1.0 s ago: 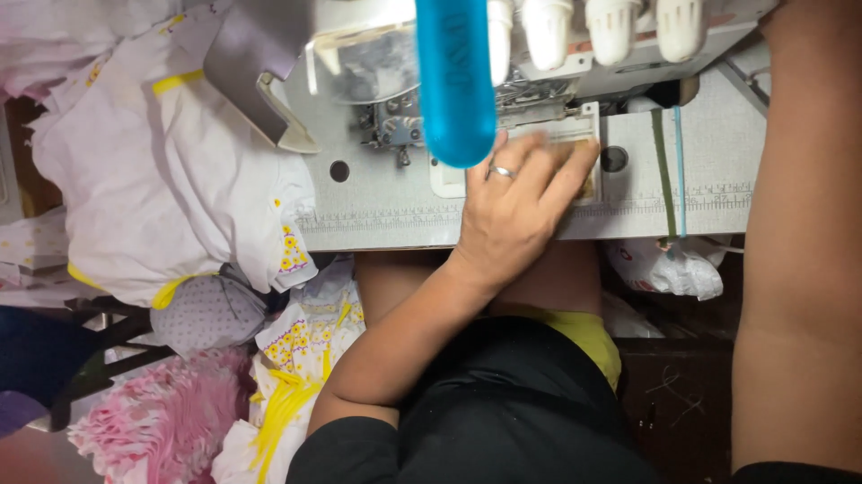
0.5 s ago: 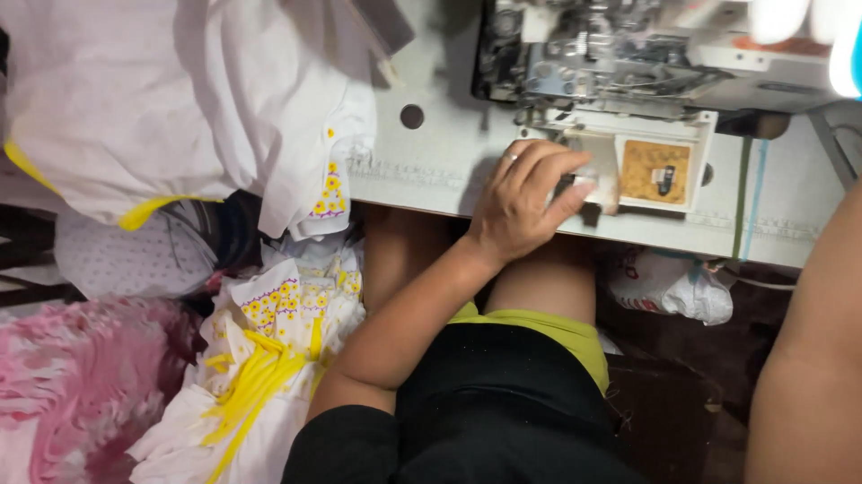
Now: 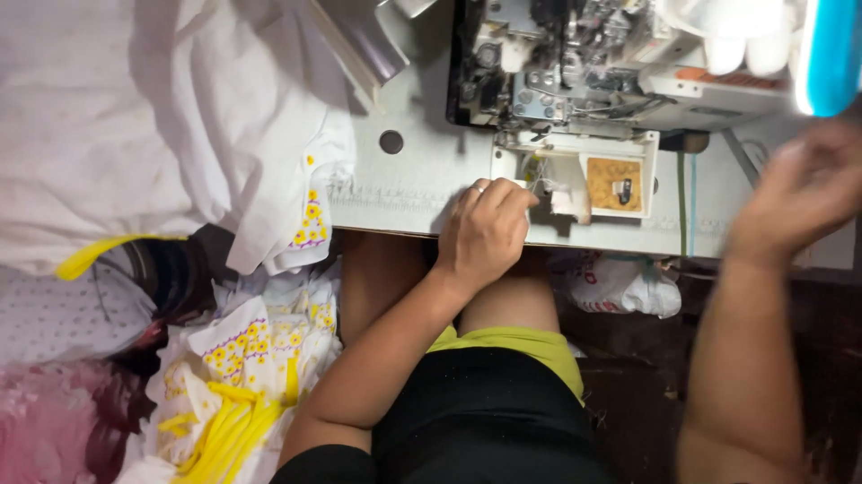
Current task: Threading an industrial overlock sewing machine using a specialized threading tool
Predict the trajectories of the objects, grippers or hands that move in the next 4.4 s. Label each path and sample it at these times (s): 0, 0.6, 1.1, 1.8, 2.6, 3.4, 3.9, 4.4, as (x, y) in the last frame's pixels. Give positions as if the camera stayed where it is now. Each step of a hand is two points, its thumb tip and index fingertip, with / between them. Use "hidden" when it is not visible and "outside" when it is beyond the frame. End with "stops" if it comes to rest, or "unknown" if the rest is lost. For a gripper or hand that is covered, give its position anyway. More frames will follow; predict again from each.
white hinged machine front cover: (595, 183) (595, 183) (595, 183) (597, 162) (582, 183) (633, 122) (630, 116) (625, 110)
metal swing-out cloth plate: (357, 38) (357, 38) (357, 38) (357, 38) (357, 38) (357, 38) (357, 38) outside
left hand: (518, 205)/(528, 207) (549, 210)/(554, 206) (505, 211)/(514, 205) (511, 177)/(525, 166) (510, 175)/(527, 168) (621, 189)/(618, 115) (660, 254)/(658, 182) outside
right hand: (805, 133)/(810, 131) (549, 201)/(550, 199) (710, 177)/(726, 146) (565, 172)/(574, 154) (595, 131)/(597, 134) (656, 126)/(746, 116) (654, 107)/(687, 133) (672, 194)/(689, 205)

